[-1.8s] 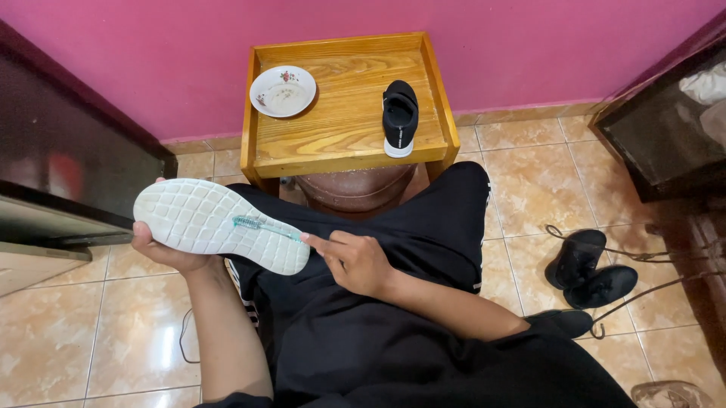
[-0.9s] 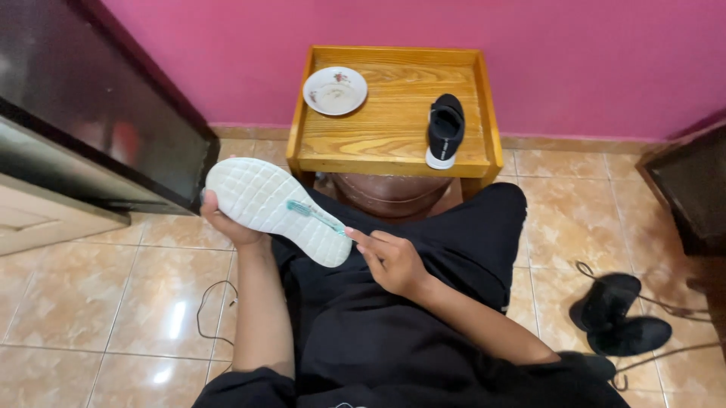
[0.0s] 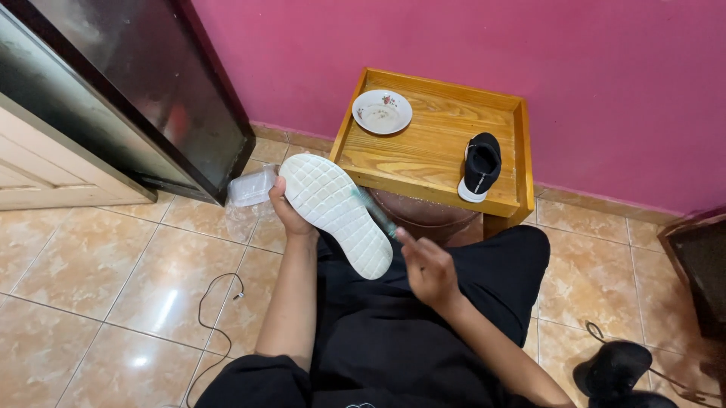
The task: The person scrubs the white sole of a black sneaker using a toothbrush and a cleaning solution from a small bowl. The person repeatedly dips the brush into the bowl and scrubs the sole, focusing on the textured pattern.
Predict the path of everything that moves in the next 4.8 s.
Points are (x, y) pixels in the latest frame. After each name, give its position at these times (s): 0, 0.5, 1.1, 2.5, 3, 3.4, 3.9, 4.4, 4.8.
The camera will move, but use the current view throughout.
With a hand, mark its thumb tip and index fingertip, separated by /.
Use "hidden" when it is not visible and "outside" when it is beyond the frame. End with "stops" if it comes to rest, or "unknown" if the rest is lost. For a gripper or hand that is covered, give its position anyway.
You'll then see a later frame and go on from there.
black sneaker with white sole: (337, 213) (339, 214) (343, 214) (337, 233) (323, 218) (290, 206) (292, 214) (301, 214) (300, 212)
teal toothbrush: (381, 218) (385, 210) (373, 221) (368, 223) (357, 232) (327, 234) (322, 240) (326, 239) (330, 238)
left hand: (279, 173)/(296, 155) (284, 173)/(304, 156) (289, 170)/(310, 154) (297, 160)/(323, 158) (273, 169)/(312, 146) (267, 175)/(309, 166) (257, 185)/(300, 169) (249, 179)/(289, 153) (248, 178)/(286, 152)
right hand: (408, 249)/(398, 229) (411, 247)/(403, 224) (401, 253)/(390, 234) (405, 255)/(387, 237) (400, 269)/(382, 251) (367, 282)/(347, 252) (363, 289)/(340, 258) (365, 292)/(346, 257) (364, 292)/(349, 255)

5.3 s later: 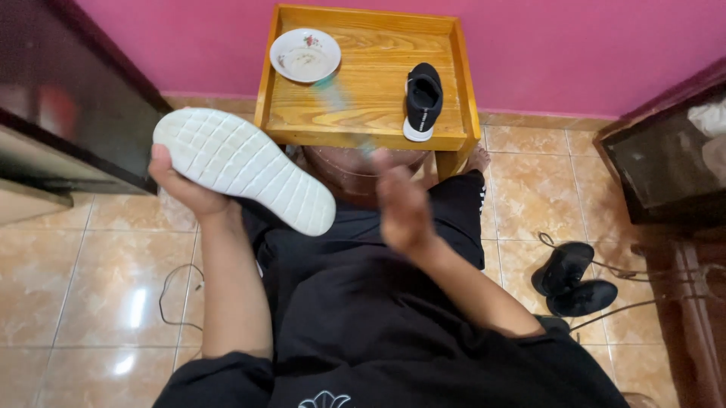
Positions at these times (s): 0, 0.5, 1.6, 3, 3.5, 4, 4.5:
black sneaker with white sole: (242, 167) (214, 164) (152, 175) (255, 165) (258, 163) (259, 168) (266, 168)
teal toothbrush: (354, 130) (423, 193) (381, 173) (407, 130) (382, 145) (355, 171) (389, 148)
left hand: (155, 143)/(170, 107) (118, 160)/(147, 124) (28, 203)/(53, 147) (159, 142)/(177, 106) (160, 143)/(186, 106) (164, 137)/(188, 99) (179, 138)/(200, 107)
right hand: (390, 187)/(381, 152) (417, 240)/(450, 234) (400, 183)/(410, 179) (420, 160)/(426, 178) (398, 171)/(404, 191) (384, 190)/(381, 207) (383, 192)/(377, 200)

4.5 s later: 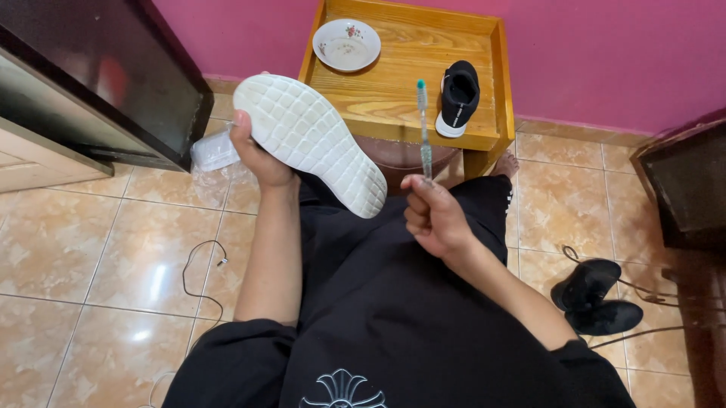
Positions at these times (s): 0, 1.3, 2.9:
black sneaker with white sole: (309, 142) (279, 132) (289, 136)
teal toothbrush: (424, 136) (515, 200) (518, 192)
left hand: (236, 104)/(255, 78) (200, 113)/(210, 76) (200, 121)/(228, 88)
right hand: (414, 179)/(407, 185) (494, 250)/(486, 241) (489, 238)/(485, 232)

